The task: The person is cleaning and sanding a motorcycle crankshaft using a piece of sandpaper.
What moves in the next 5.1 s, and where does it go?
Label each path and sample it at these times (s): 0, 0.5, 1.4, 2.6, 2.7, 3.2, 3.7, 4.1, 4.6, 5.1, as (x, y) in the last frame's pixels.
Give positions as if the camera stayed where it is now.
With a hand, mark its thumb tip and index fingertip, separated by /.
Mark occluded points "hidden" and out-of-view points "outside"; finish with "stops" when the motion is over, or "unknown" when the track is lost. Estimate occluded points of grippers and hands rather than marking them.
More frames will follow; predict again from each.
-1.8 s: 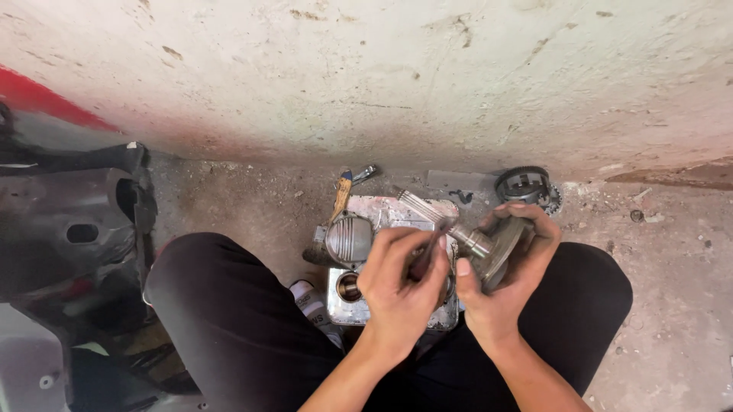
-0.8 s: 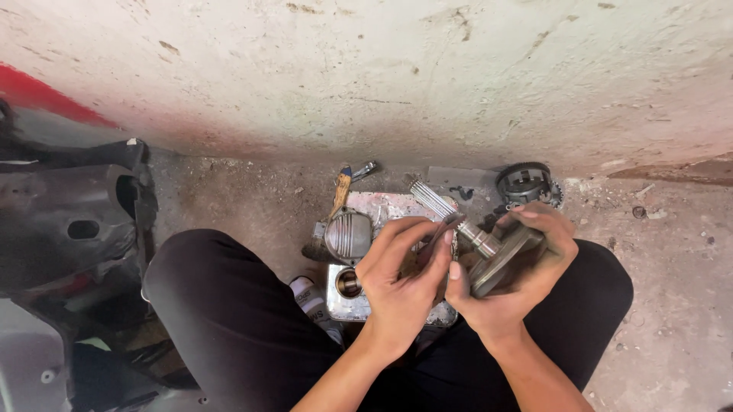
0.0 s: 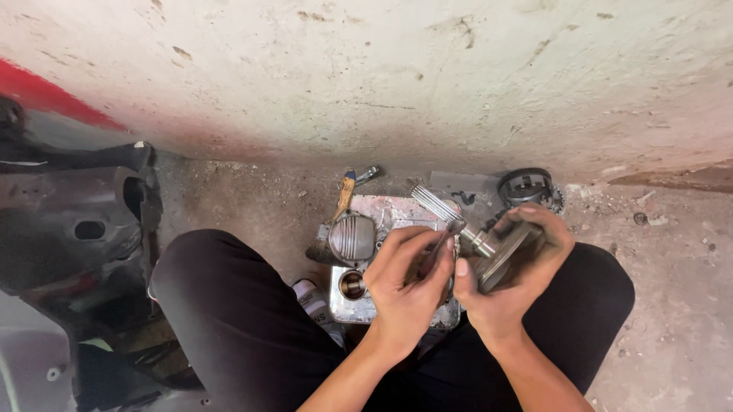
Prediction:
steel crankshaft half with splined shaft: (488, 246) (480, 233) (480, 240) (465, 257) (467, 257) (469, 256) (474, 238) (472, 239) (475, 248) (462, 258)
reddish-brown piece of sandpaper: (440, 245) (441, 236) (422, 243) (419, 247) (418, 245) (421, 247) (419, 244) (421, 231) (427, 241) (421, 233)
left hand: (450, 248)/(437, 231) (457, 231)/(445, 212) (434, 241)/(421, 225) (423, 253)/(413, 239) (424, 252)/(412, 237) (427, 255)/(415, 240) (425, 252)/(413, 239) (428, 239)/(415, 224) (433, 248)/(425, 232) (429, 243)/(420, 224)
right hand: (456, 261)/(531, 219) (490, 231)/(505, 196) (460, 249)/(506, 208) (427, 269)/(500, 233) (426, 272)/(500, 234) (430, 270)/(506, 231) (486, 239)/(497, 201) (464, 253)/(496, 207) (442, 263)/(510, 219) (425, 274)/(488, 236)

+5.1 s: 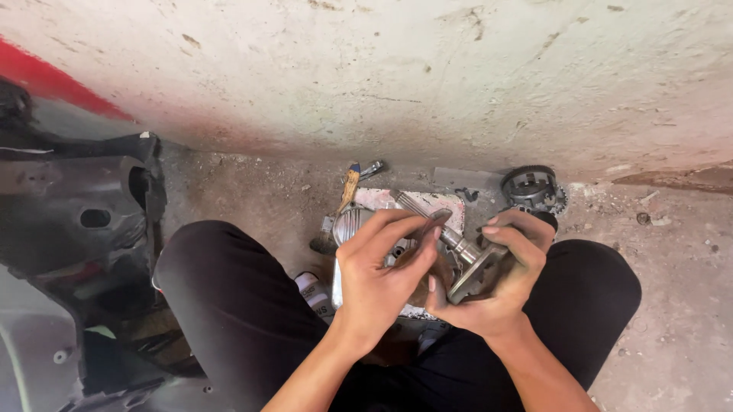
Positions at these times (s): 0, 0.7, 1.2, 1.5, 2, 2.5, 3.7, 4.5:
steel crankshaft half with splined shaft: (468, 254) (480, 252) (471, 258) (469, 257) (473, 263) (484, 253) (481, 244) (485, 243)
reddish-brown piece of sandpaper: (428, 228) (430, 238) (422, 240) (422, 240) (426, 240) (431, 244) (446, 236) (444, 239)
left hand: (436, 238)/(427, 219) (438, 249)/(429, 228) (428, 244)/(418, 229) (427, 248)/(416, 232) (432, 250)/(421, 232) (438, 253)/(427, 234) (454, 239)/(446, 221) (452, 243)/(442, 222)
right hand: (431, 269)/(496, 232) (438, 267)/(516, 230) (432, 269)/(498, 239) (431, 273)/(492, 239) (427, 285)/(497, 251) (449, 275)/(523, 228) (461, 256)/(511, 208) (464, 255)/(516, 207)

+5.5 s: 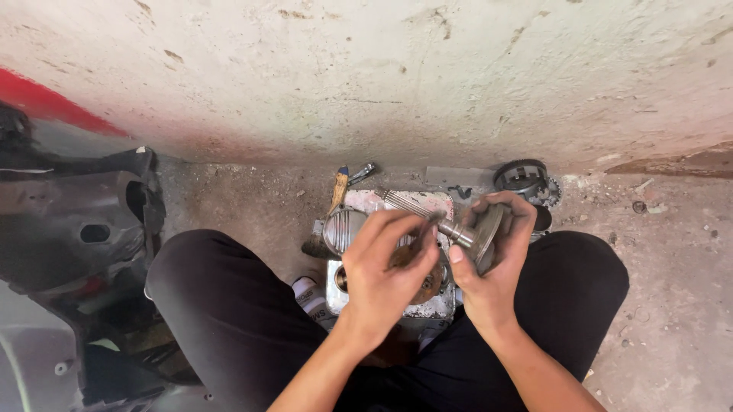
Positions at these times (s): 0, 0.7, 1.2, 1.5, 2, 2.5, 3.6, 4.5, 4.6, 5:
steel crankshaft half with splined shaft: (466, 236) (458, 239) (459, 236) (460, 239) (465, 240) (452, 251) (454, 250) (454, 264) (461, 265) (470, 260)
reddish-brown piece of sandpaper: (423, 232) (414, 229) (412, 231) (414, 240) (418, 232) (411, 238) (402, 238) (415, 244) (416, 242) (422, 244)
left hand: (433, 235)/(421, 218) (422, 231)/(409, 216) (421, 234)/(408, 217) (422, 246)/(410, 229) (429, 234)/(417, 218) (419, 244)/(403, 225) (410, 245)/(393, 230) (420, 255)/(411, 236) (425, 249)/(416, 228) (431, 250)/(420, 232)
right hand: (448, 247)/(494, 200) (431, 250)/(486, 203) (432, 249)/(491, 204) (431, 251)/(488, 203) (434, 253)/(496, 211) (419, 271)/(478, 213) (434, 271)/(485, 215) (413, 282)/(478, 260) (420, 280)/(491, 257) (432, 280)/(512, 241)

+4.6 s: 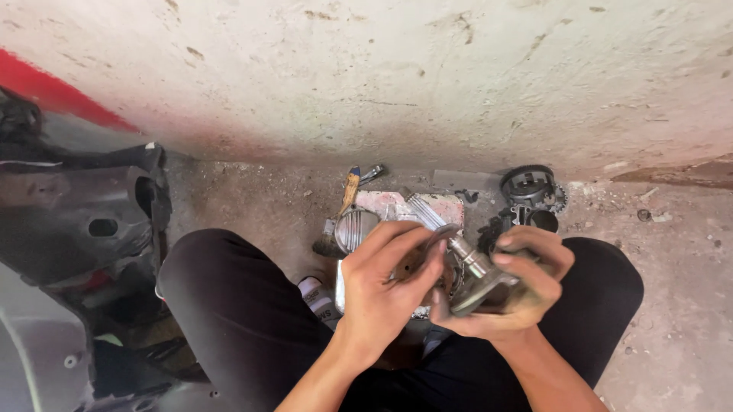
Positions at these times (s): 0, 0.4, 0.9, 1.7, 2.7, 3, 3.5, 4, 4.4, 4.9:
steel crankshaft half with splined shaft: (478, 267) (487, 262) (487, 233) (489, 263) (473, 265) (471, 265) (476, 260) (503, 241) (505, 247) (514, 267)
reddish-brown piece of sandpaper: (433, 244) (439, 245) (447, 242) (431, 240) (431, 246) (430, 252) (433, 254) (437, 253) (462, 282) (483, 307)
left hand: (442, 251)/(433, 230) (446, 252)/(437, 234) (453, 250)/(445, 233) (436, 250)/(423, 233) (442, 255)/(435, 233) (435, 262)/(431, 241) (441, 265)/(435, 242) (443, 262)/(432, 245) (459, 268)/(455, 255) (482, 296)/(476, 280)
right hand: (434, 281)/(508, 259) (448, 281)/(529, 244) (496, 244)/(522, 202) (440, 273)/(531, 263) (426, 272)/(499, 265) (428, 275)/(493, 266) (444, 278)/(503, 233) (550, 249)/(505, 202) (566, 220)/(474, 175) (573, 232)/(493, 207)

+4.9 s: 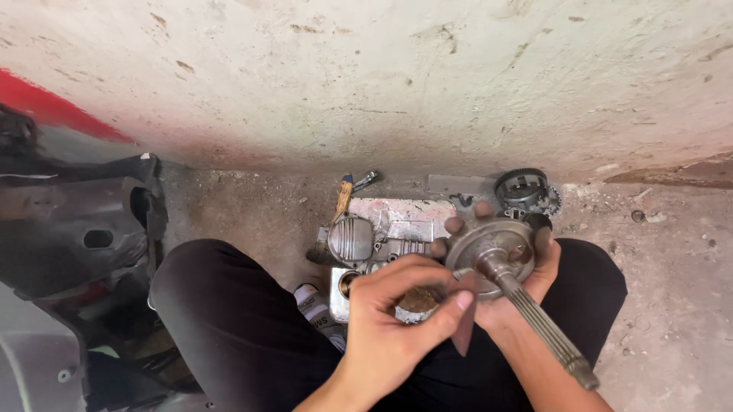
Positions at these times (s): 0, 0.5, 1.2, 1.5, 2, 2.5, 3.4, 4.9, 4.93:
steel crankshaft half with splined shaft: (499, 271) (489, 299) (441, 290) (435, 281) (451, 281) (470, 279) (489, 252) (488, 273) (488, 274)
reddish-brown piece of sandpaper: (464, 314) (474, 320) (419, 306) (420, 305) (413, 291) (427, 285) (454, 300) (443, 309) (444, 309)
left hand: (463, 302)/(457, 286) (468, 336)/(468, 308) (404, 324)/(425, 300) (389, 312)/(415, 288) (402, 298)/(412, 279) (427, 298)/(431, 279) (441, 260)/(452, 264) (444, 270)/(460, 278) (445, 273)/(458, 281)
right hand: (556, 235)/(478, 212) (557, 296)/(500, 251) (461, 307)/(426, 238) (456, 286)/(426, 230) (476, 294)/(444, 229) (518, 288)/(467, 224) (521, 261)/(503, 211) (537, 288)/(497, 231) (536, 286)/(500, 233)

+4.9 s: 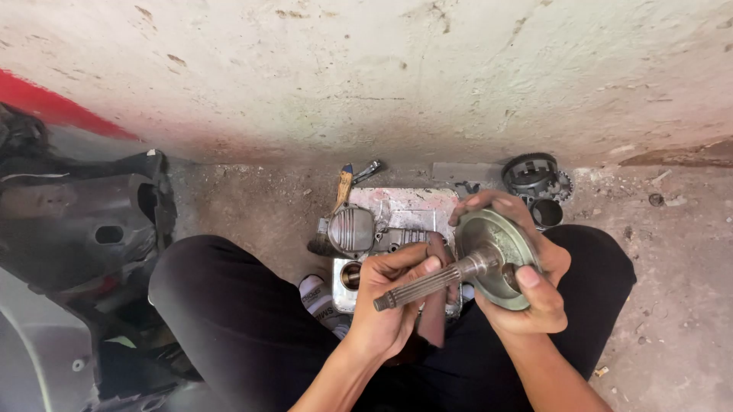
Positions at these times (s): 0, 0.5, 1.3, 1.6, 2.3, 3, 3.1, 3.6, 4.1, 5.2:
steel crankshaft half with splined shaft: (479, 261) (479, 251) (480, 228) (469, 223) (479, 250) (440, 250) (441, 248) (463, 252) (475, 257) (479, 249)
reddish-brown piece of sandpaper: (434, 298) (443, 301) (437, 319) (392, 296) (360, 283) (368, 284) (367, 284) (420, 300) (431, 297) (435, 307)
left hand: (434, 260)/(449, 269) (432, 262)/(443, 258) (432, 304)/(429, 286) (386, 284)/(380, 262) (352, 272)/(353, 254) (358, 273)/(355, 253) (358, 273)/(355, 253) (409, 272)/(423, 265) (427, 263)/(440, 257) (430, 291)/(427, 281)
right hand: (528, 272)/(491, 218) (508, 265)/(493, 210) (522, 205)/(478, 168) (517, 192)/(448, 175) (577, 217)/(458, 180) (491, 232)/(424, 190) (488, 232)/(426, 189) (479, 265)/(472, 214) (480, 277)/(492, 228) (472, 265)/(492, 212)

